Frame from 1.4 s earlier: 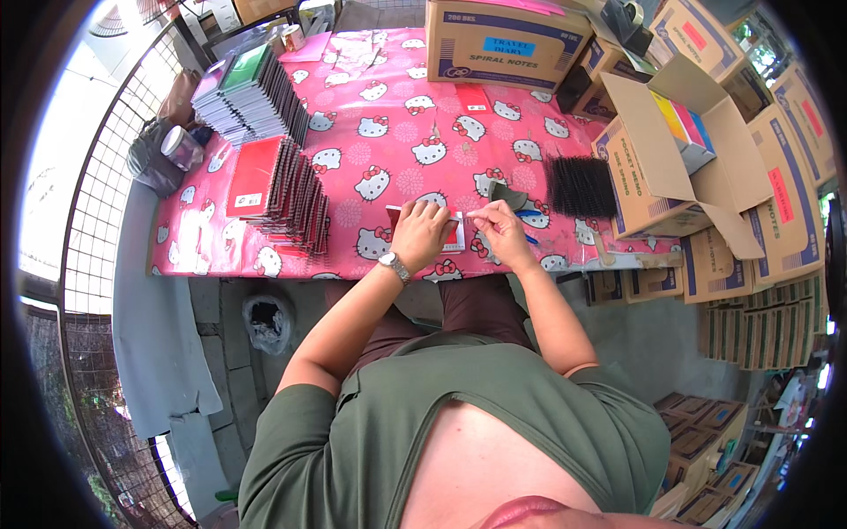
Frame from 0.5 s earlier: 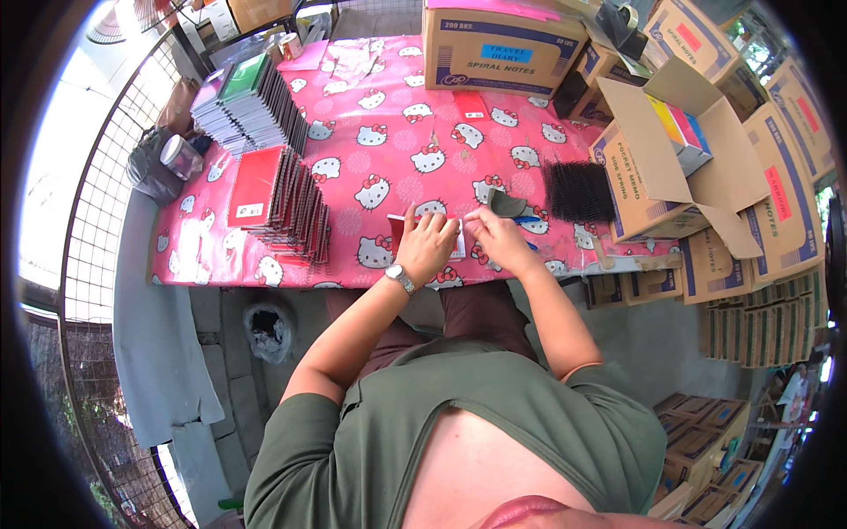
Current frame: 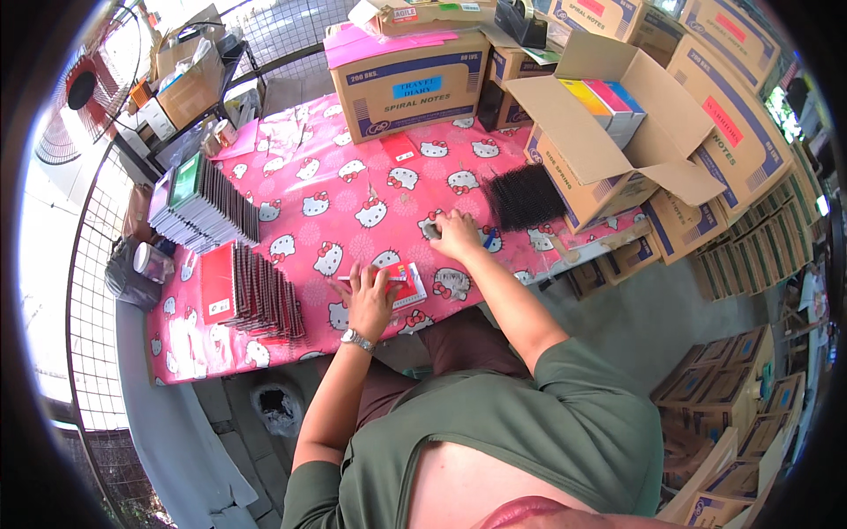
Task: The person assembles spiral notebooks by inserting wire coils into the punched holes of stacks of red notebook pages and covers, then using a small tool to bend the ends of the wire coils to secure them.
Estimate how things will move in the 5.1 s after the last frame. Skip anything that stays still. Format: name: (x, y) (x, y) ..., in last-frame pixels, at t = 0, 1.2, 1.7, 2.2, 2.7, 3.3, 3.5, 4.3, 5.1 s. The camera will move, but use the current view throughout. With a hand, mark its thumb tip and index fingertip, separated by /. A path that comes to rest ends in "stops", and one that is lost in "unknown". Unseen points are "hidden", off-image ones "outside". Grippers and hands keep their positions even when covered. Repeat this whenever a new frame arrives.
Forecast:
blue-handled pliers: (490, 238) (490, 238) (480, 242) (397, 288) (423, 278) (476, 272) stops
gray-green rubber pad: (433, 230) (399, 266) (439, 230) stops
red spiral notebook: (386, 284) (394, 280) (396, 266) (402, 263) (366, 251) (232, 274) (225, 276) hidden hidden
stack of red spiral notebooks: (232, 283) (232, 283) (232, 283) (232, 283) (232, 283) (232, 283) (232, 283) (230, 270) (391, 246)
left hand: (396, 286)/(385, 274) (382, 282)/(373, 268) (373, 274)/(373, 271) (379, 279)/(379, 270) (351, 270)/(348, 253) (233, 234)/(241, 221) (219, 240)/(208, 211) (215, 250)/(233, 263) (402, 275)/(385, 240)
right hand: (436, 243)/(440, 223) (424, 271)/(403, 261) (496, 253)/(489, 244) (401, 306)/(397, 275) (424, 291)/(422, 278) (408, 285)/(415, 248) (378, 278)/(391, 238) (225, 260)/(232, 280) (408, 289)/(408, 204)

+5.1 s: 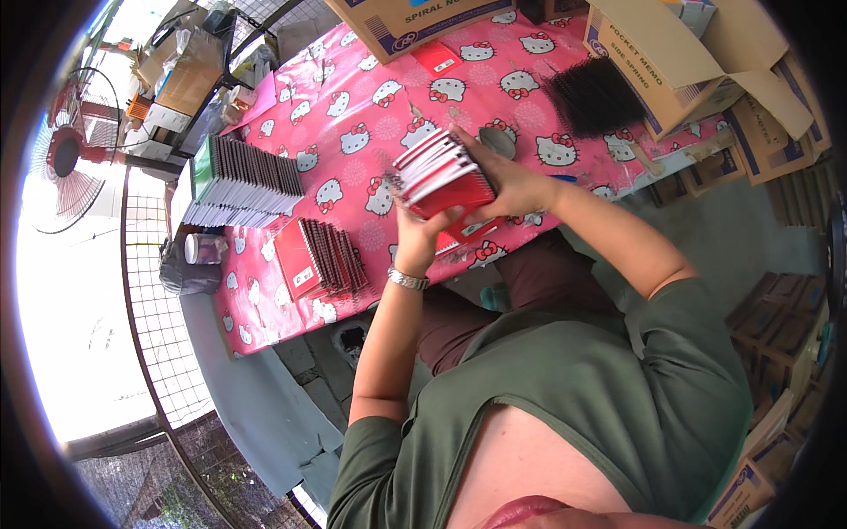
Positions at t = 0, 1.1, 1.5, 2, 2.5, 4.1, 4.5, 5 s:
red spiral notebook: (470, 230) (470, 230) (470, 230) (466, 210) (463, 217) (497, 212) stops
stack of red spiral notebooks: (441, 179) (411, 299) (401, 277) (396, 267) stops
black wire coil: hidden hidden hidden hidden (551, 97) hidden (493, 204) (489, 210)
left hand: (460, 210)/(434, 169) (390, 295)/(401, 272) (389, 268)/(395, 262) (476, 240)/(470, 217) (472, 247)/(477, 228) (469, 215)/(468, 195) (471, 218)/(472, 206) (471, 218)/(473, 210)
right hand: (470, 224)/(453, 123) (431, 261)/(442, 244) (520, 165)/(524, 152) (556, 114)/(559, 106) (561, 111)/(552, 93) (484, 234)/(492, 188) (504, 203)/(491, 195) (508, 206)/(497, 200)

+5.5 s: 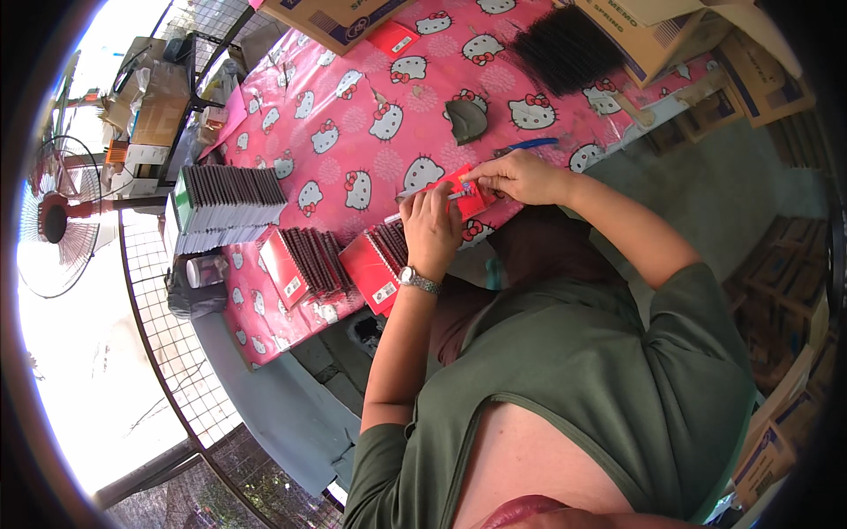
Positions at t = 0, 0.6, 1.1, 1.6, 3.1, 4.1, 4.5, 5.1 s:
blue-handled pliers: (532, 145) (532, 145) (532, 145) (532, 145) (476, 231) (549, 165) stops
gray-green rubber pad: (466, 120) (466, 129) (466, 171) (440, 188) (485, 109) stops
red spiral notebook: (457, 196) (453, 196) (453, 203) (448, 202) (440, 169) (454, 188) (450, 200) (450, 200)
stack of red spiral notebooks: (376, 266) (376, 266) (376, 266) (376, 266) (376, 266) (376, 266) (388, 270) (441, 185)
black wire coil: (461, 192) (442, 204) (456, 199) (449, 196) (436, 165) (433, 196) (430, 212) (430, 212)
left hand: (455, 203)/(450, 188) (449, 207)/(441, 190) (446, 208)/(436, 192) (425, 210)/(419, 197) (421, 207)/(414, 192) (374, 275)/(357, 265) (373, 275)/(383, 267) (446, 223)/(416, 171)
right hand: (487, 195)/(470, 181) (469, 141)/(454, 127) (474, 189)/(460, 169) (454, 190)/(437, 185) (487, 248)/(469, 198) (445, 230)/(435, 210) (398, 275)/(420, 249) (457, 216)/(441, 124)

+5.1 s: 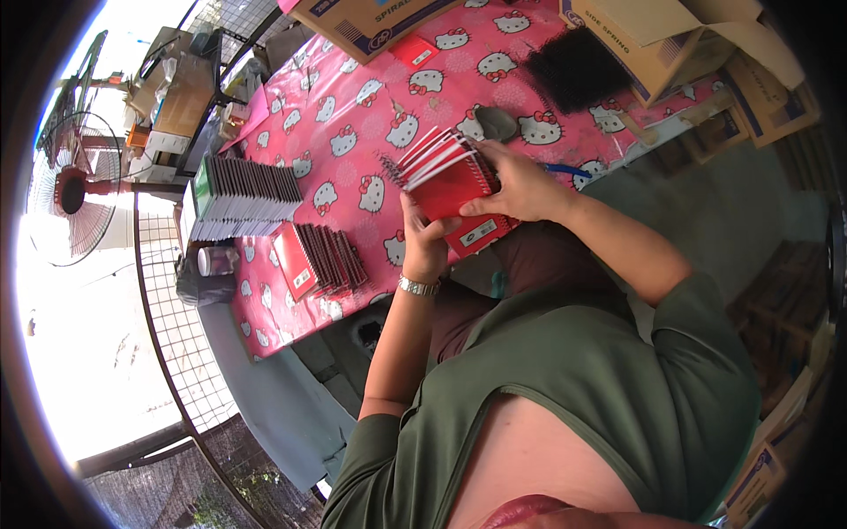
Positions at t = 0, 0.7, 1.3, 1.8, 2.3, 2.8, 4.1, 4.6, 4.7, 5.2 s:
stack of red spiral notebooks: (450, 189) (458, 188) (455, 186) (393, 153) (367, 151) (373, 149) (365, 140) (363, 150) stops
stack of red spiral notebooks: (307, 261) (307, 261) (307, 261) (307, 261) (307, 261) (307, 261) (307, 261) (308, 258) (310, 258) (288, 258)
left hand: (453, 226)/(428, 176) (484, 232)/(447, 183) (491, 231)/(469, 192) (403, 166)/(396, 144) (355, 145)/(366, 149) (358, 137)/(357, 142) (346, 165)/(343, 164) (286, 259)/(294, 259) (287, 260)/(296, 261) (283, 273)/(291, 253)
right hand: (464, 221)/(455, 134) (493, 223)/(468, 134) (502, 215)/(461, 133) (424, 173)/(408, 107) (357, 148)/(386, 135) (352, 129)/(382, 128) (368, 147)/(396, 123) (310, 268)/(334, 248) (310, 271)/(335, 250) (313, 285)/(321, 214)

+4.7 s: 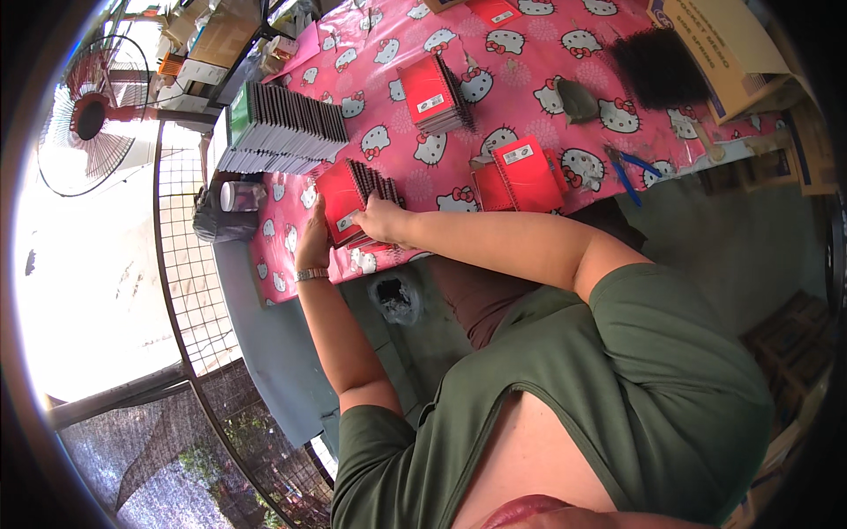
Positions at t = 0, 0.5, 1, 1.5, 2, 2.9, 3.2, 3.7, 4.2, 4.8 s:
stack of red spiral notebooks: (349, 202) (331, 198) (520, 161) (522, 155) (402, 71) (408, 83) (406, 82) (385, 94) (420, 205) (399, 60)
left hand: (323, 201)/(331, 204) (322, 215)/(333, 194) (543, 199)/(475, 131) (539, 193)/(502, 139) (378, 49)/(394, 65) (386, 62)/(400, 77) (382, 62)/(400, 74) (353, 70)/(378, 77) (398, 192)/(411, 165) (318, 116)/(364, 94)
right hand: (349, 217)/(378, 198) (357, 232)/(376, 155) (553, 203)/(539, 108) (555, 200)/(534, 125) (393, 66)/(426, 64) (424, 63)/(422, 77) (407, 49)/(407, 68) (361, 54)/(381, 75) (456, 135)/(439, 157) (417, 65)/(431, 64)

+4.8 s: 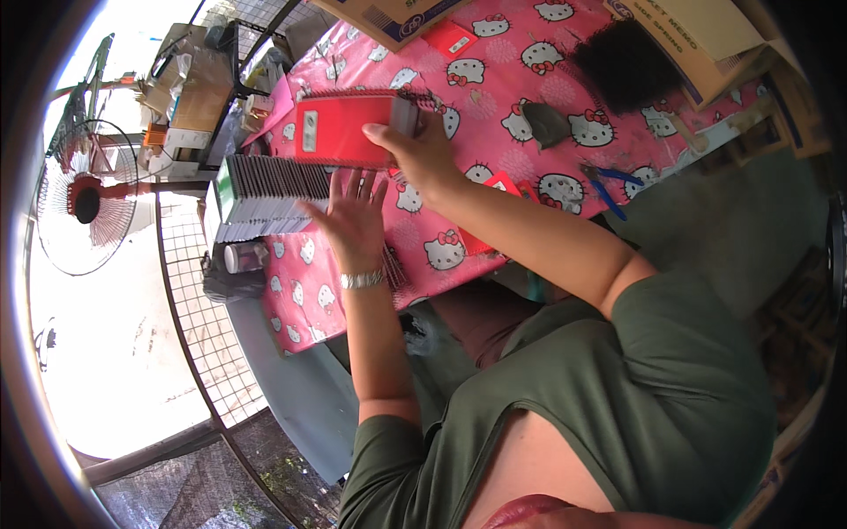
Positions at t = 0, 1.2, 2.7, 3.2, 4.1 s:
stack of red spiral notebooks: (355, 128) (379, 129) (375, 145) stops
stack of red spiral notebooks: (393, 268) (393, 268) (393, 268) (366, 270) (497, 200)
left hand: (292, 197)/(333, 162) (354, 129)/(364, 129) (396, 268)/(382, 266) (353, 261)/(364, 261) (521, 231)/(464, 186)
right hand: (370, 133)/(387, 124) (368, 112)/(403, 108) (392, 230)/(393, 212) (375, 275)/(388, 262) (524, 247)/(508, 152)

